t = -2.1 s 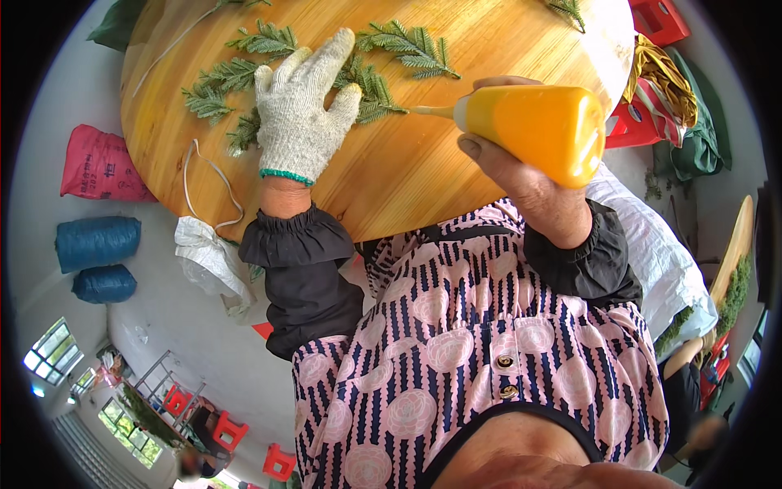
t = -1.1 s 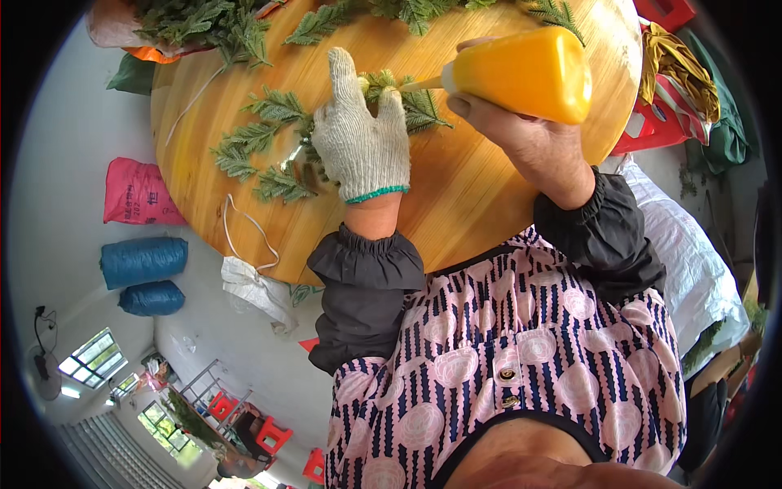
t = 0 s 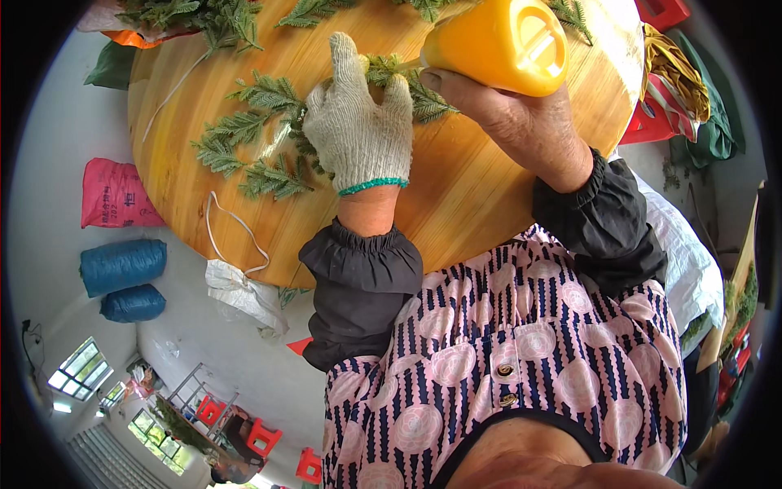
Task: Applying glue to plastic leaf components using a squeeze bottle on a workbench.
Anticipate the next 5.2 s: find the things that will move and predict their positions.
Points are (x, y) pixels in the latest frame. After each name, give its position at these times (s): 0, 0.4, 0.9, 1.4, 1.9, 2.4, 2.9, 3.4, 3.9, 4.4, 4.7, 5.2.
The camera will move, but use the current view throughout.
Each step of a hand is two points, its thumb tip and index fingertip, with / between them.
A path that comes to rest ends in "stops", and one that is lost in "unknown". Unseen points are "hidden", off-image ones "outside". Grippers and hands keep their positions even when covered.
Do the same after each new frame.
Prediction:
yellow glue squeeze bottle: (495, 46) (503, 61) (517, 88) (541, 114) (531, 118) (546, 125) (593, 95) (579, 100) (577, 101) (586, 95) (539, 60) (489, 30)
green plastic leaf sprig: (407, 86) (406, 84) (400, 77) (401, 81) (390, 78) (387, 78) (414, 100) hidden hidden hidden hidden hidden
green plastic leaf sprig: (310, 11) (310, 11) (310, 11) (310, 11) (310, 11) (310, 11) (310, 11) (310, 11) (316, 50) (376, 78) (397, 69) (409, 64)
left hand: (393, 83)/(340, 43) (389, 80)/(338, 42) (383, 74)/(338, 37) (375, 72)/(335, 38) (370, 72)/(330, 39) (368, 72)/(331, 42) (429, 87)/(413, 50) (249, 86)/(239, 66) (324, 80)/(302, 53) (366, 68)/(342, 15) (393, 70)/(355, 8) (402, 65)/(350, 1)
right hand: (442, 94)/(434, 83) (457, 102)/(438, 88) (465, 120)/(453, 107) (481, 135)/(474, 127) (465, 145)/(467, 131) (491, 136)/(485, 124) (562, 86)/(560, 70) (557, 97)/(550, 77) (552, 98)/(542, 77) (562, 87)/(552, 65) (472, 80)/(480, 37) (425, 73)/(420, 52)

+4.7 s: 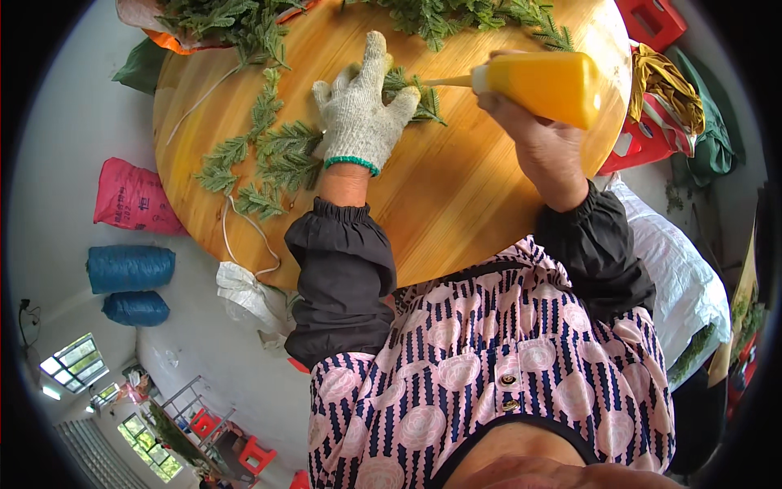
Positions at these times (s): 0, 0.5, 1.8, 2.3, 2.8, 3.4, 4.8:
yellow glue squeeze bottle: (538, 86) (494, 60) (489, 63) (491, 63) (496, 67) (499, 72) (527, 93)
left hand: (408, 97)/(376, 37) (416, 92)/(371, 30) (428, 81)/(367, 27) (425, 80)/(368, 24) (427, 86)/(372, 30) (424, 88)/(373, 31) (411, 93)/(374, 31)
right hand: (478, 106)/(485, 66) (437, 99)/(433, 80) (431, 97)/(429, 80) (433, 94)/(436, 72) (440, 94)/(443, 76) (441, 101)/(444, 83) (466, 116)/(470, 95)

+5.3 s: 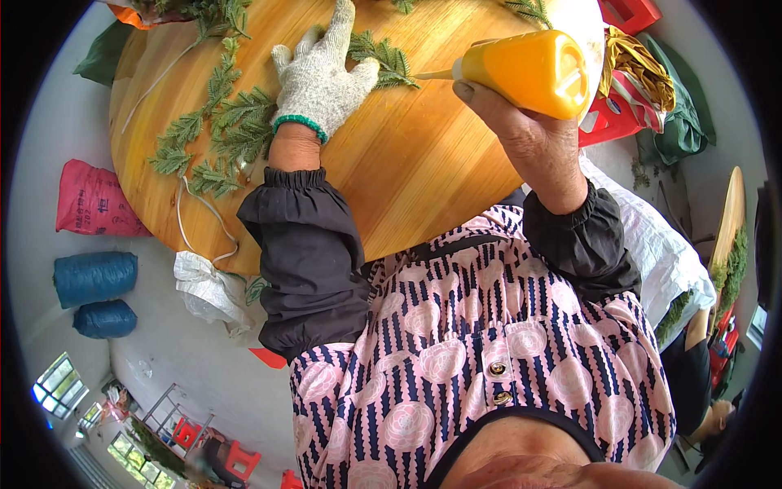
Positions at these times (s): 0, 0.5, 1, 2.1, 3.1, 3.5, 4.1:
yellow glue squeeze bottle: (525, 72) (531, 86) (564, 77) (547, 85) (550, 79) (550, 68) (470, 21)
green plastic leaf sprig: (382, 59) (374, 61) (356, 81) hidden hidden hidden hidden
green plastic leaf sprig: hidden hidden hidden (325, 77) (337, 105) (358, 94) (381, 78)
left hand: (370, 63)/(339, 2) (356, 65)/(343, 8) (333, 81)/(341, 47) (311, 95)/(293, 66) (319, 108)/(307, 59) (343, 92)/(337, 39) (377, 85)/(320, 26)
right hand: (455, 101)/(461, 74) (467, 109)/(470, 85) (531, 75)/(524, 60) (526, 86)/(508, 66) (530, 79)/(509, 63) (521, 68)/(502, 49) (408, 56)/(409, 31)

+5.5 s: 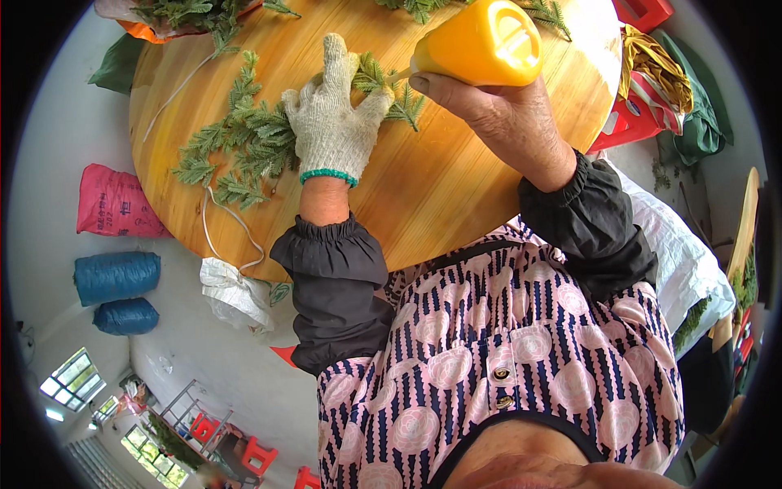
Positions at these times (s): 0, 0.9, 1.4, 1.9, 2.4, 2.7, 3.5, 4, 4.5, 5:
yellow glue squeeze bottle: (479, 45) (495, 75) (505, 96) (514, 117) (528, 124) (559, 107) (503, 81) (522, 71) (546, 51) (539, 57)
green plastic leaf sprig: (389, 90) (387, 94) (384, 93) (383, 96) (378, 96) (374, 96) (379, 96) (375, 97) (355, 115) (308, 97)
bunch of green plastic leaf sprigs: (241, 141) (241, 141) (241, 141) (241, 141) (241, 141) (241, 141) (241, 141) (241, 141) (241, 141) (227, 151)
left hand: (382, 95)/(331, 39) (370, 94)/(360, 49) (369, 92)/(360, 49) (365, 91)/(356, 49) (358, 92)/(351, 49) (356, 96)/(349, 54) (361, 95)/(353, 53) (359, 95)/(352, 54) (322, 113)/(328, 81) (302, 98)/(252, 72)
right hand: (425, 90)/(426, 62) (434, 124)/(430, 111) (436, 130)/(450, 103) (449, 164)/(445, 146) (466, 160)/(464, 148) (509, 120)/(505, 86) (438, 126)/(440, 108) (476, 95)/(472, 74) (518, 47)/(512, 36) (510, 56)/(505, 44)

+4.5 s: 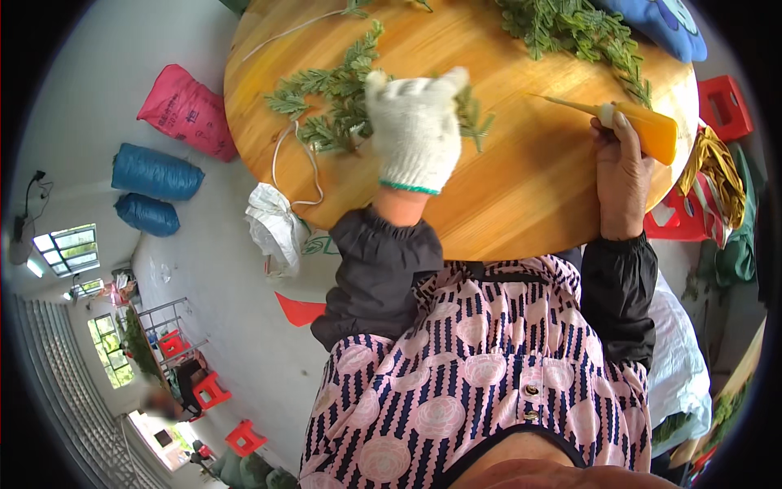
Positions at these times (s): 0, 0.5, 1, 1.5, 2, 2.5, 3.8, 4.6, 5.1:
yellow glue squeeze bottle: (643, 130) (635, 132) (636, 130) (634, 128) (632, 128) (634, 129) (630, 128) (655, 113) (662, 98)
green plastic leaf sprig: (470, 116) (426, 84) hidden hidden hidden hidden hidden hidden hidden
bunch of green plastic leaf sprigs: (331, 98) (345, 98) (326, 103) (368, 79) (403, 80) (390, 58) (321, 73) (215, 243) (334, 240)
left hand: (443, 102)/(459, 77) (420, 82)/(383, 39) (319, 69)/(300, 57) (383, 109)/(360, 73) (409, 87)/(397, 51) (374, 60)/(362, 47) (312, 56)/(285, 52) (200, 258)/(201, 241) (331, 219)/(348, 210)
right hand: (622, 118)/(620, 105) (614, 123)/(612, 110) (613, 122)/(611, 110) (612, 118)/(609, 108) (610, 121)/(606, 109) (614, 122)/(610, 111) (608, 121)/(605, 109) (638, 107)/(624, 96) (647, 90)/(632, 85)

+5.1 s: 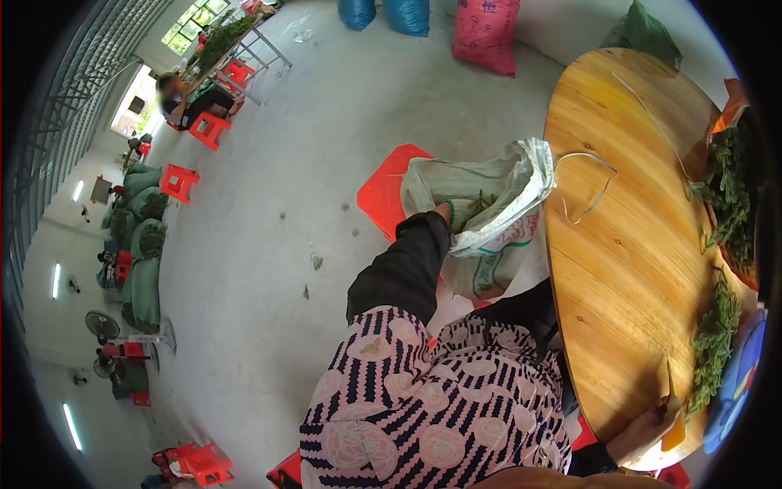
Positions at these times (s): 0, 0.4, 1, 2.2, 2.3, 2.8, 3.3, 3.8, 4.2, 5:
yellow glue squeeze bottle: (673, 424) (675, 417) (675, 410) (659, 420) (657, 426) (647, 447) (703, 415) (694, 349) (672, 341) (660, 334)
green plastic leaf sprig: hidden hidden hidden hidden hidden (713, 284) (628, 270) (619, 275) stops
white woven sack: (489, 214) (491, 218) (473, 215) (584, 241) stops
left hand: (498, 203)/(509, 214) (479, 208)/(482, 219) (427, 213)/(420, 222) (552, 185)/(569, 191) (620, 254)/(634, 255) (688, 292)/(710, 288) (638, 239)/(672, 219) (619, 262)/(647, 241) (608, 268)/(633, 235) (611, 270)/(636, 234)
right hand: (675, 411)/(675, 400) (675, 403)/(677, 390) (674, 399)/(675, 385) (660, 403)/(662, 398) (665, 418)/(664, 408) (656, 443)/(658, 428) (705, 398)/(716, 385) (677, 326)/(686, 315) (645, 318)/(662, 310) (631, 312)/(642, 303)

